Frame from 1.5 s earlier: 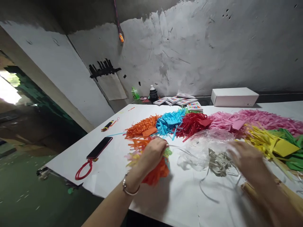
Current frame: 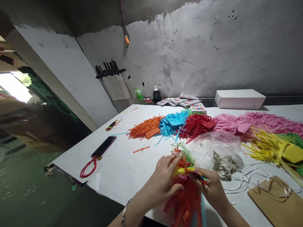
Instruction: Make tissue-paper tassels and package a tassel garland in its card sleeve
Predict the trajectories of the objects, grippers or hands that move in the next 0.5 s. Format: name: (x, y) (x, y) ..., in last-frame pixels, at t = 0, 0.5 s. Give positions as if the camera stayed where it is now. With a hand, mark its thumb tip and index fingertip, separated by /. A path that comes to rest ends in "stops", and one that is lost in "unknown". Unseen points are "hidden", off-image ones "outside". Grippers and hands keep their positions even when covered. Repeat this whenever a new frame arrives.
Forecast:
multicoloured tissue tassel bundle: (185, 189) (187, 197)
right hand: (189, 175)/(185, 178) (188, 181)/(182, 175)

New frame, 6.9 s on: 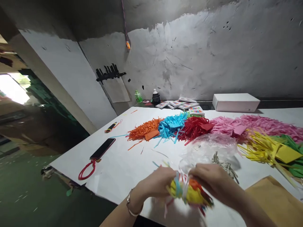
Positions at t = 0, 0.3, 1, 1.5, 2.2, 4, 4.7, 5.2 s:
multicoloured tissue tassel bundle: (186, 190) (186, 188) (187, 183) (187, 184) (184, 188) hidden hidden hidden
white garland ribbon: (185, 184) (184, 180) (181, 171) (181, 175) (180, 178) hidden hidden hidden
right hand: (193, 178)/(191, 182) (190, 180)/(189, 189) (188, 169)/(188, 174) (188, 172)/(186, 175) (186, 184)/(189, 189) outside outside outside

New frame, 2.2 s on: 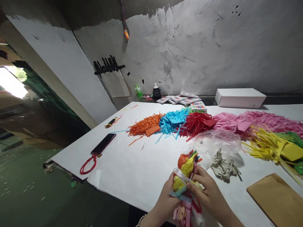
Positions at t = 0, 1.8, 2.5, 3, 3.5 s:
multicoloured tissue tassel bundle: (187, 186) hidden hidden hidden (196, 197)
left hand: (192, 194)/(188, 174) outside outside (273, 191)/outside outside
right hand: (189, 182)/(192, 187) outside outside outside outside/(209, 224)

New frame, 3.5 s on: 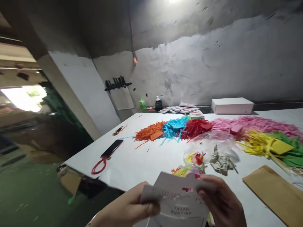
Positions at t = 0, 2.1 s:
white printed card sleeve: (178, 205) (189, 204)
left hand: (160, 211)/(164, 204) (176, 181)/(172, 157)
right hand: (201, 190)/(200, 178) (213, 207)/(202, 201)

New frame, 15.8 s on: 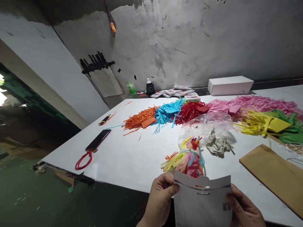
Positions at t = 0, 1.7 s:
white printed card sleeve: (203, 205) (210, 208)
left hand: (179, 184)/(173, 185) (186, 190)/(190, 194)

